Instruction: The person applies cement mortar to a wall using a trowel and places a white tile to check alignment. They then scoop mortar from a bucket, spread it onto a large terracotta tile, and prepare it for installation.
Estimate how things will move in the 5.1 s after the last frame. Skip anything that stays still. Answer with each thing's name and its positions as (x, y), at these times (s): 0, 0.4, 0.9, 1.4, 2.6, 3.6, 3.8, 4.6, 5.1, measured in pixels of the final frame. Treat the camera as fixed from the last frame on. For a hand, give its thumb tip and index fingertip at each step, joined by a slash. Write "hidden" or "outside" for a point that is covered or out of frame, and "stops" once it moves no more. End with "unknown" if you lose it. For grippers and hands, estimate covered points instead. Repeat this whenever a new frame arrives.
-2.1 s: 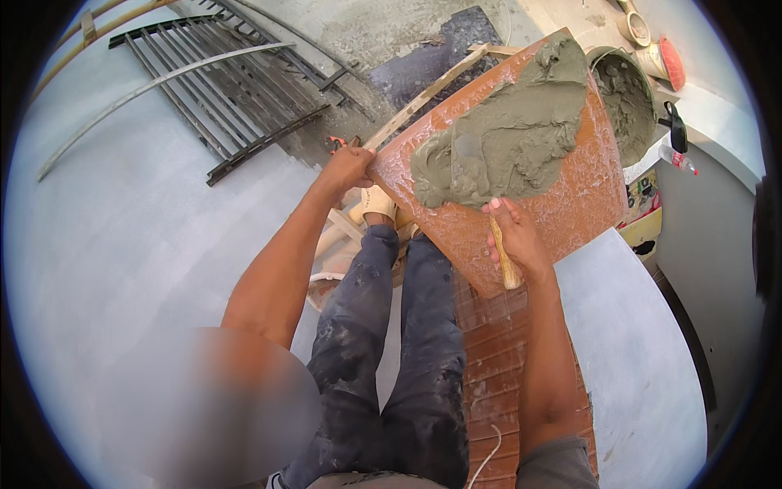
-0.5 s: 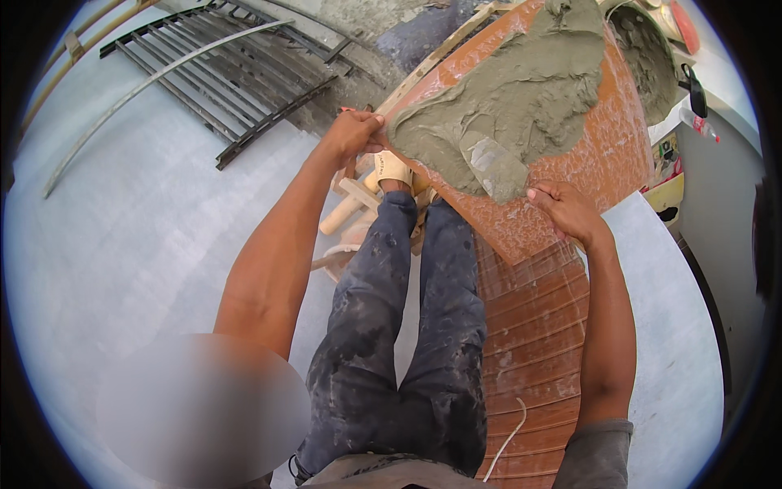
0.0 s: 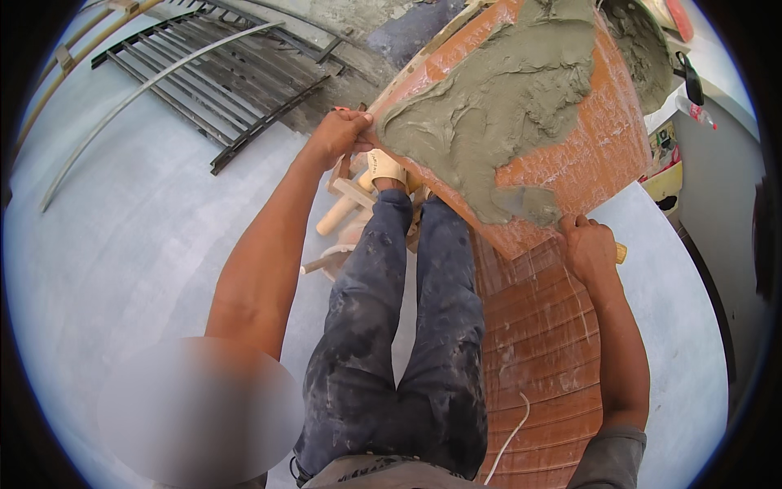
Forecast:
large terracotta tile: (519, 116) (519, 112) (516, 116) (521, 114) (503, 124) (512, 110) (516, 106) (520, 110) (524, 113)
wooden-handled trowel: (560, 221) (510, 142) (511, 121) (501, 207) (535, 266) (567, 182) (559, 185) (592, 146) (599, 137)
left hand: (371, 115)/(375, 123) (366, 110)/(374, 119) (365, 105)/(373, 120) (363, 103)/(373, 120) (353, 108)/(355, 118) (351, 113)/(354, 124) stops
right hand: (559, 236)/(570, 228) (512, 166)/(527, 162) (508, 140)/(524, 149) (506, 219)/(518, 215) (536, 277)/(541, 270) (558, 195)/(568, 194) (551, 200)/(558, 204) (589, 157)/(593, 165) (604, 132)/(584, 143)

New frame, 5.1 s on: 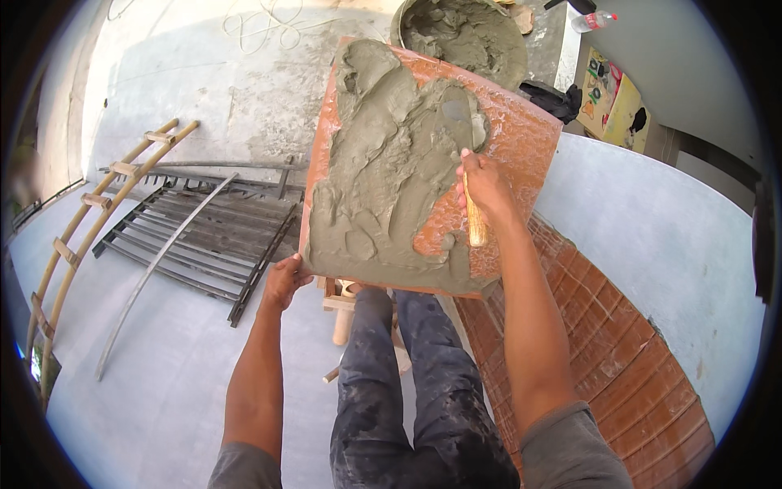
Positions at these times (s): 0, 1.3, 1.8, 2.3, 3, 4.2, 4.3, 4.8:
large terracotta tile: (423, 169) (415, 166) (420, 167) (418, 169) (417, 171) (412, 182) (412, 182) (413, 174)
wooden-handled trowel: (466, 156) (430, 119) (484, 145) (508, 162) (512, 156) (547, 190) (548, 191) (548, 181)
right hand: (465, 151)/(458, 172) (432, 125)/(447, 133) (484, 146)/(492, 162) (508, 171)/(517, 176) (509, 162)/(516, 173) (549, 189)/(543, 202) (551, 191)/(545, 204) (551, 167)/(541, 185)

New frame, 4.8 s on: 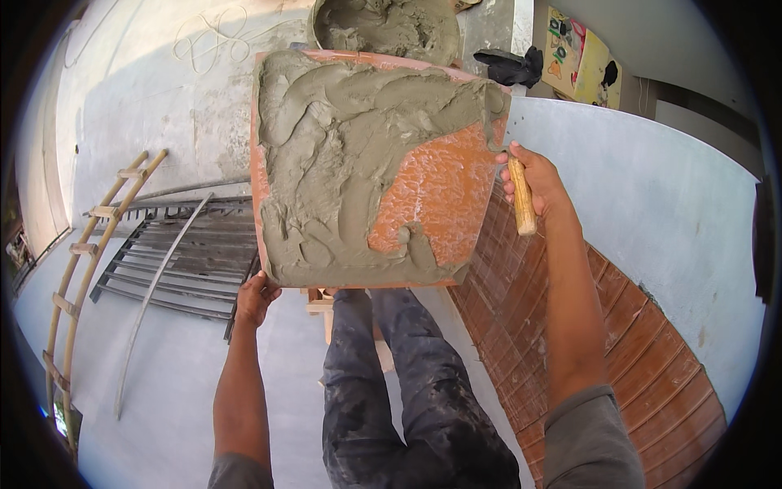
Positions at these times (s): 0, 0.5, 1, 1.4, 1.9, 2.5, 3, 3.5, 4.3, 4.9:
wooden-handled trowel: (507, 156) (459, 174) (500, 185) (501, 182) (478, 219) (352, 193) (336, 208) (362, 239) (380, 210) (423, 166)
left hand: (261, 272)/(268, 275) (262, 271)/(270, 275) (264, 270)/(272, 273) (264, 270)/(273, 272) stops
right hand: (508, 141)/(500, 162) (467, 182)/(476, 186) (502, 178)/(505, 193) (503, 175)/(502, 195) (475, 215)/(476, 235) (349, 186)/(365, 206) (335, 211)/(350, 223) (366, 239)/(377, 240) (380, 245)/(387, 230) (428, 197)/(431, 188)

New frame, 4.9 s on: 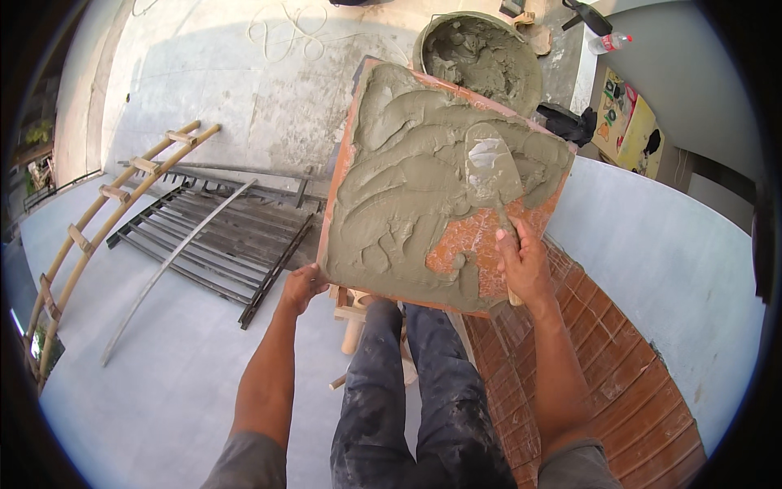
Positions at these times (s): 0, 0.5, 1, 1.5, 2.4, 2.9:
wooden-handled trowel: (499, 202) (514, 64) (490, 79) (533, 96) (537, 251) (543, 249)
right hand: (500, 229)/(500, 222) (525, 74)/(526, 75) (488, 71)/(490, 80) (538, 107)/(538, 103) (539, 273)/(545, 261) (546, 265)/(546, 261)

